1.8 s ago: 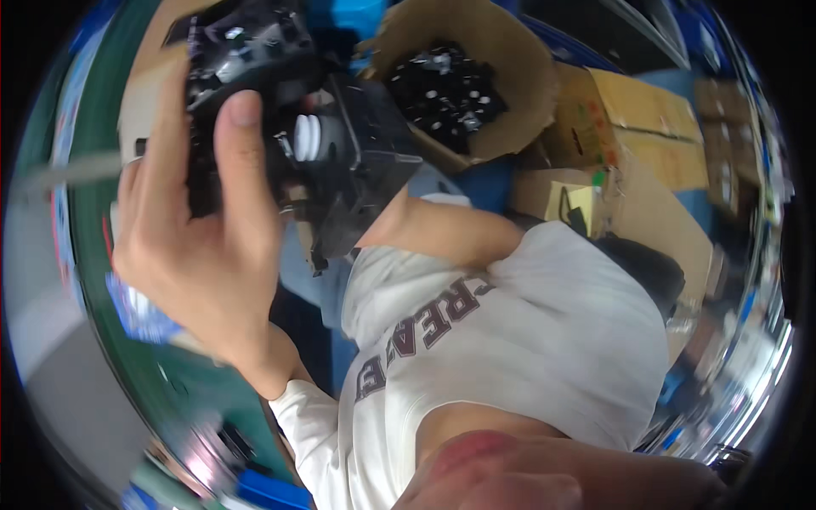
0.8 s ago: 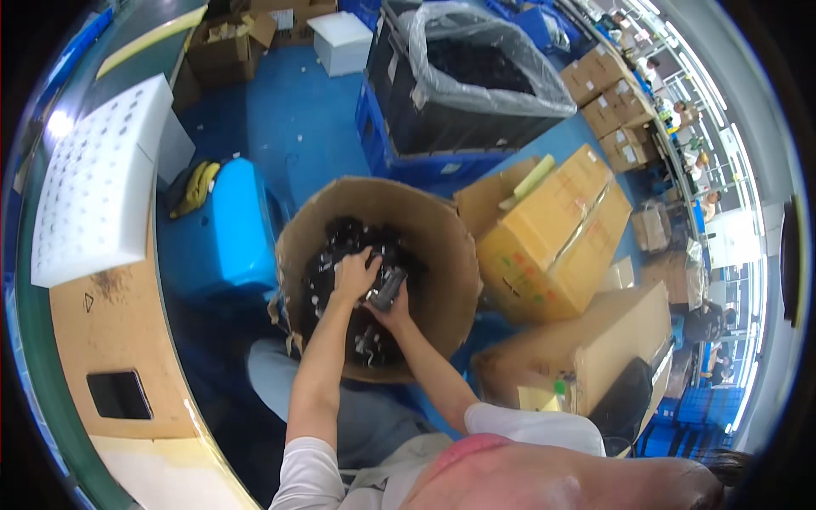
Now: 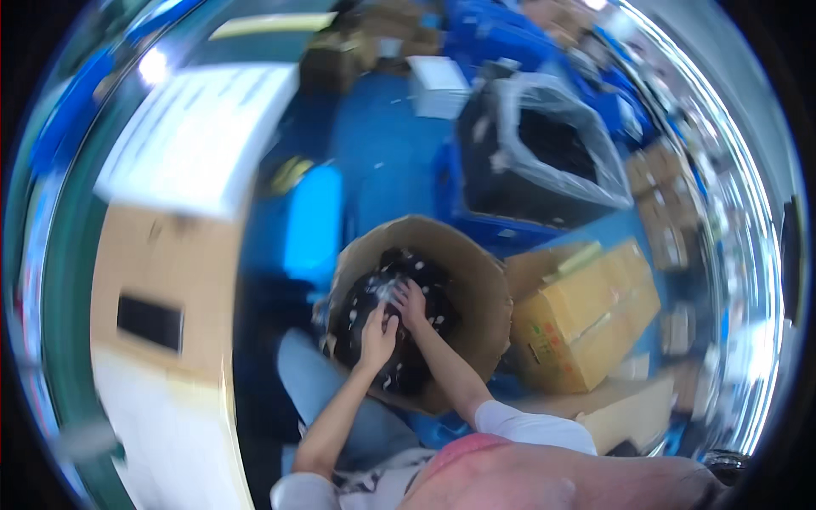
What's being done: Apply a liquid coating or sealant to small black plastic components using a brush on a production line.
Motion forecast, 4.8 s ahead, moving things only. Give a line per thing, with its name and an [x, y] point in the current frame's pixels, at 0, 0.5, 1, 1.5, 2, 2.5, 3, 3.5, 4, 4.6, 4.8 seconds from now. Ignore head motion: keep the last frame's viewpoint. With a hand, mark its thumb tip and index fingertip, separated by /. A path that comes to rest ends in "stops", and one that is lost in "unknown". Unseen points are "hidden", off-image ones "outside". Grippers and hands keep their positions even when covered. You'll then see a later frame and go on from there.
black plastic housing: outside outside outside hidden [299, 480] [421, 333] hidden hidden hidden hidden hidden
left hand: [398, 316]/[388, 294] outside unknown
right hand: [414, 276]/[405, 276] [306, 330]/[317, 310] [335, 334]/[345, 321] [347, 337]/[348, 337] [314, 426]/[290, 436] [415, 317]/[407, 324] [438, 323]/[447, 327] [311, 509]/[314, 502] outside outside outside

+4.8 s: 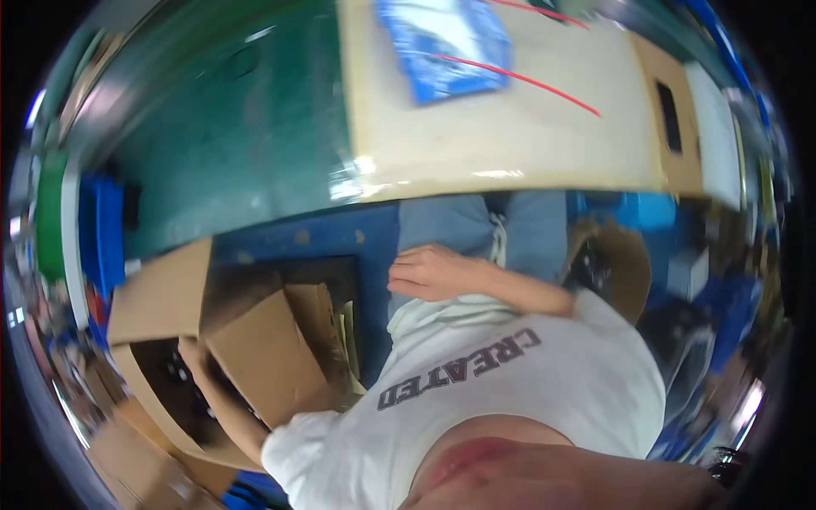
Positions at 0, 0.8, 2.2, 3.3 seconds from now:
black plastic housing: hidden [170, 218] [347, 170] [319, 142]
red-handled brush: [520, 78] [520, 78] [552, 66] [545, 58]
left hand: [202, 327]/[196, 324] [151, 238]/[166, 217] [332, 195]/[334, 134] [301, 169]/[295, 119]
right hand: [395, 281]/[401, 278] [539, 90]/[539, 65] [539, 68]/[546, 68] [600, 62]/[587, 68]

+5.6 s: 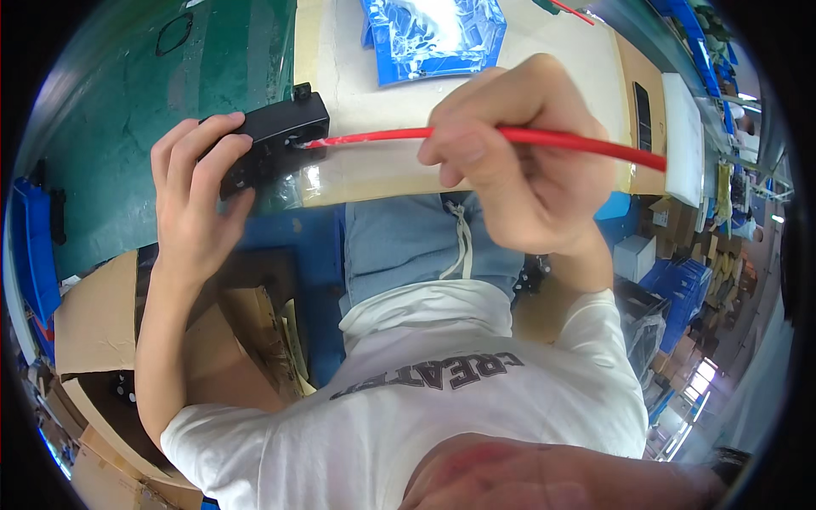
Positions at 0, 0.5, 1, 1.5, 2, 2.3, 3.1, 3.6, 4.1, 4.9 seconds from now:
black plastic housing: [270, 140] [245, 117] [153, 117] stops
black plastic housing: hidden hidden hidden hidden [161, 418] [114, 442] [258, 125] [269, 130] [268, 140] [276, 141]
red-handled brush: [478, 133] [493, 54] [493, 70] [494, 70] [495, 74] [488, 76] [589, 73] [534, 48] [553, 59] [504, 76]
left hand: [230, 186]/[244, 137] [227, 157]/[210, 101] [48, 360]/[42, 353] [198, 400]/[180, 416] [168, 414]/[158, 426] [103, 468]/[86, 444] [197, 137]/[196, 118] [254, 169]/[245, 94] [248, 177]/[245, 107] [245, 183]/[249, 128]
right hand: [442, 129]/[450, 131] [578, 85]/[563, 86] [556, 93]/[538, 92] [555, 92]/[535, 94] [557, 97]/[539, 96] [553, 96]/[537, 94] [619, 89]/[612, 86] [526, 48]/[526, 50] [564, 59]/[559, 61] [609, 105]/[588, 106]

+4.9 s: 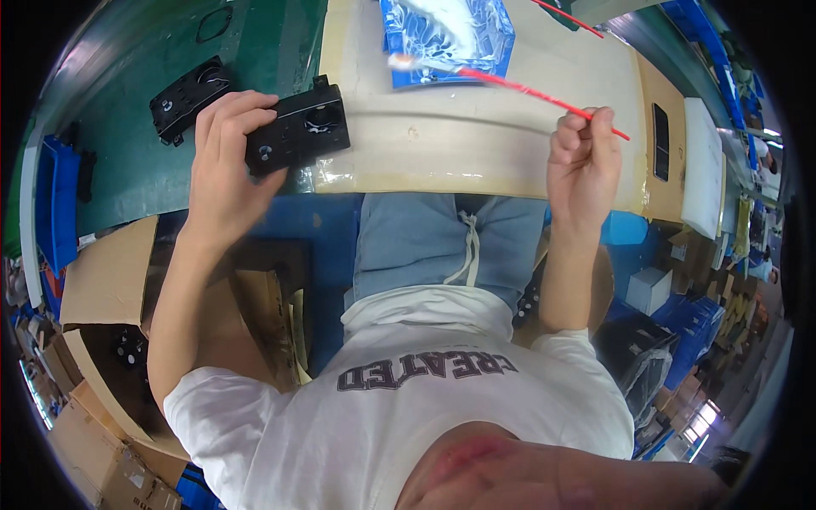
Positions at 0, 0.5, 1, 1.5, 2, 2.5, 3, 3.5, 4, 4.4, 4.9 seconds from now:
black plastic housing: [297, 130] [298, 130] [298, 130] [302, 131] [303, 128] [277, 125] [194, 139] [192, 129] stops
red-handled brush: [513, 85] [460, 125] [445, 164] [452, 179] [501, 106] [493, 93] [516, 102] [545, 87] [546, 78] [552, 83] [526, 112]
left hand: [266, 165]/[272, 114] [266, 165]/[274, 115] [269, 165]/[275, 114] [266, 170]/[282, 120] [266, 166]/[284, 115] [252, 163]/[259, 99] [185, 179]/[174, 126] [85, 304]/[65, 297] [191, 371]/[191, 375] [214, 387]/[207, 380] [201, 388]/[194, 385]
right hand: [615, 116]/[594, 117] [538, 128]/[521, 130] [457, 183]/[472, 170] [426, 187]/[437, 178] [533, 108]/[522, 114] [568, 119]/[550, 116] [572, 126]/[558, 123] [586, 124]/[575, 123] [587, 118]/[577, 119] [590, 123]/[577, 121] [574, 134]/[564, 131]

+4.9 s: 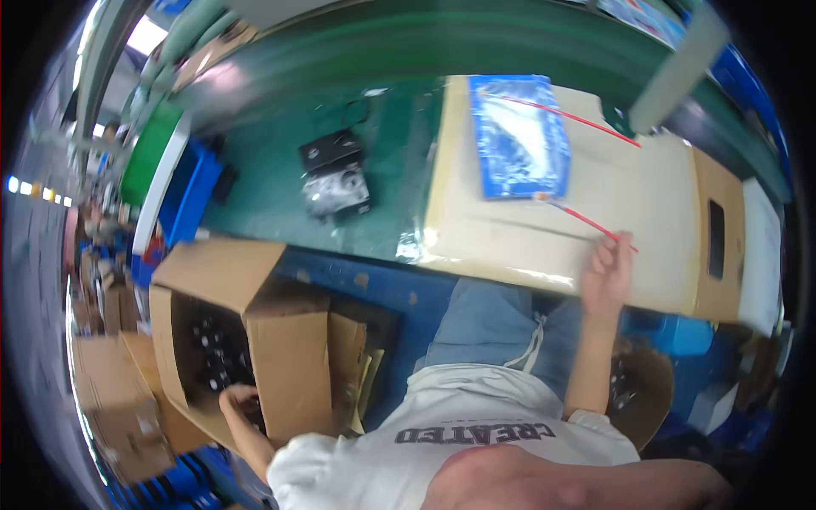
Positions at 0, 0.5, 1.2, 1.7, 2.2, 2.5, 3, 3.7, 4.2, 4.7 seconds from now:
black plastic housing: hidden hidden [205, 342] [272, 245] [397, 219] [403, 224] [408, 231] [411, 234] [413, 229] [415, 228]
red-handled brush: [588, 221] [577, 223] [583, 221] [588, 216] [589, 218] [592, 207] [584, 176] [580, 182] [605, 172] [613, 176]
left hand: [259, 391]/[253, 387] [248, 383]/[243, 386] [213, 348]/[203, 330] [279, 272]/[238, 213] [409, 246]/[389, 185] [401, 249]/[393, 196] [404, 251]/[394, 203] stops
right hand: [627, 239]/[618, 236] [625, 239]/[614, 240] [628, 240]/[615, 238] [630, 239]/[617, 236] [634, 241]/[620, 238] [643, 234]/[631, 232] [599, 182]/[600, 180] [583, 183]/[587, 187] [656, 182]/[643, 186] [660, 203]/[643, 203]

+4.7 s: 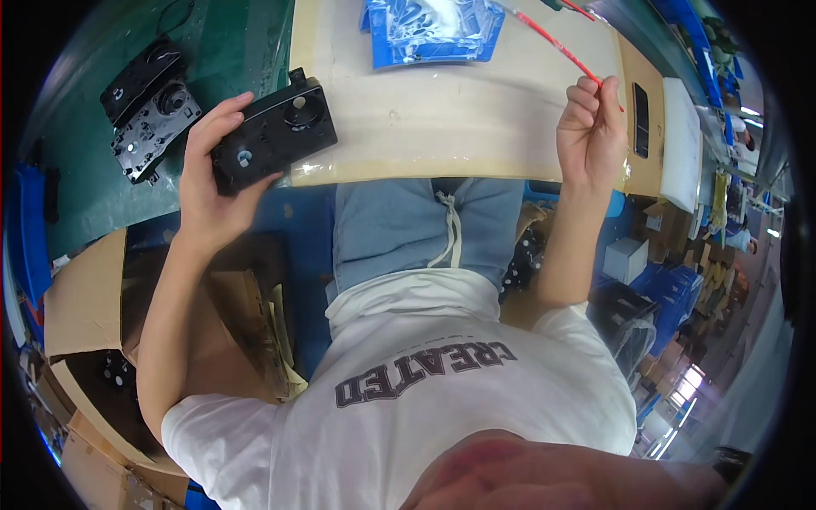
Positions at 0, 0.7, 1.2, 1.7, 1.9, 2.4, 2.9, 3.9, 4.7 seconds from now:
black plastic housing: [273, 135] hidden hidden [272, 141] [272, 142] [279, 141] [273, 136] [164, 125] [164, 125]
red-handled brush: [556, 45] [453, 114] [455, 125] [453, 178] [443, 192] [497, 138] [505, 58] [526, 72] [553, 56]
right hand: [617, 85]/[599, 81] [557, 116]/[531, 115] [491, 130]/[500, 128] [428, 220]/[451, 188] [413, 216]/[427, 187] [436, 151]/[458, 124] [584, 90]/[564, 84] [567, 106]/[554, 101] [580, 95]/[572, 96]

